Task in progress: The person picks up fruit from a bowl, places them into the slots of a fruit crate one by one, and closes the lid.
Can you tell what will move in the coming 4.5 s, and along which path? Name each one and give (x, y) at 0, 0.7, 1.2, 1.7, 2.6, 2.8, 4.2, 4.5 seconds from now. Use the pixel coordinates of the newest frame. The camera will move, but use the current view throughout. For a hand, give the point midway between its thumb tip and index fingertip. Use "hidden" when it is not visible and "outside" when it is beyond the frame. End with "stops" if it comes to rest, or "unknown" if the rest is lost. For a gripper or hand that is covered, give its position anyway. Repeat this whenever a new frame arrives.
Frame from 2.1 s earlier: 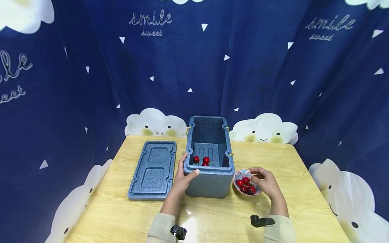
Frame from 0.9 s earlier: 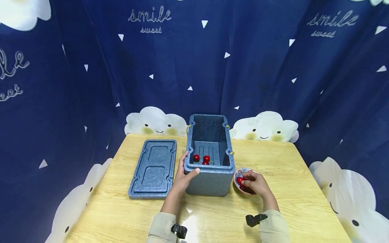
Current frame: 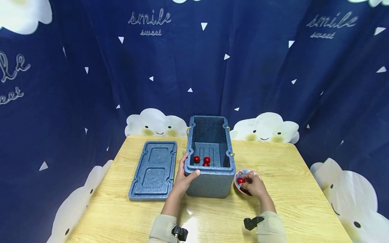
red cherry: (241, 181) (240, 181) (241, 181) (242, 177) (246, 168) (246, 165) (240, 153) (239, 154)
right hand: (243, 182) (243, 182) (243, 182) (244, 178) (249, 167) (248, 165) (242, 154) (242, 154)

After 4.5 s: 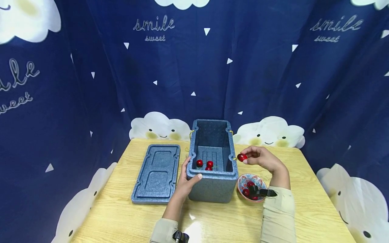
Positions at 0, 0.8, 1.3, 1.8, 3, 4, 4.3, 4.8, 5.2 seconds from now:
red cherry: (242, 157) (233, 153) (224, 148) (215, 149) hidden hidden hidden hidden hidden
right hand: (245, 158) (235, 154) (225, 149) (218, 149) (217, 151) (240, 162) (245, 166) (252, 175) (255, 180)

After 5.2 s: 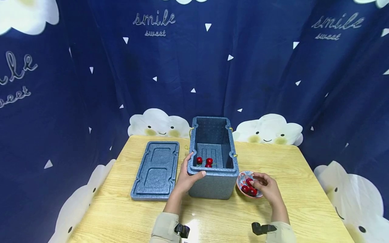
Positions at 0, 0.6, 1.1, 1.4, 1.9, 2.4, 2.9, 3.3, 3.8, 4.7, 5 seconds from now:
right hand: (254, 178) (252, 181) (248, 182) (246, 183) stops

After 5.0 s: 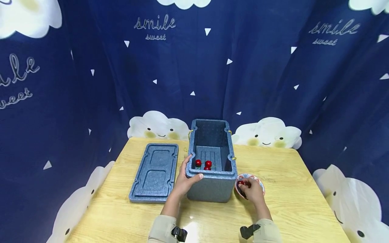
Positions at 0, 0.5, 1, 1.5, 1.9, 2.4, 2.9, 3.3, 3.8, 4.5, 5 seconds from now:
dark red cherry: (241, 184) (243, 179) (245, 175) (245, 167) (242, 163) (240, 156) (234, 154) (228, 151) (221, 151) (214, 153) (216, 164)
right hand: (243, 184) (246, 177) (247, 173) (246, 167) (243, 163) (241, 156) (236, 153) (230, 150) (224, 149) (217, 151) (213, 151)

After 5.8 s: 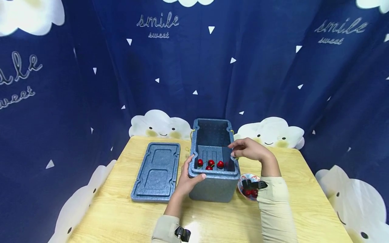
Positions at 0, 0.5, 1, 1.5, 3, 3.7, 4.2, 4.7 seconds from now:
right hand: (232, 151) (245, 159) (248, 172) (252, 179) (251, 183) (248, 183) (249, 180) (248, 179)

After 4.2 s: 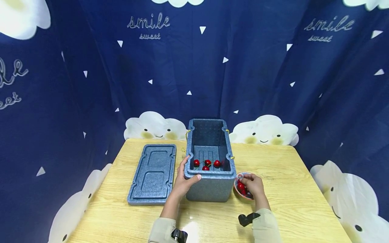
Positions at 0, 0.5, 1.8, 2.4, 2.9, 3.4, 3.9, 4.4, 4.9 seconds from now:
red cherry: (241, 180) (242, 178) (255, 172) (254, 162) (244, 151) (231, 148) (223, 151) (216, 149) (209, 148)
right hand: (245, 178) (244, 178) (257, 170) (255, 161) (246, 150) (233, 148) (226, 150) (218, 147) (212, 147)

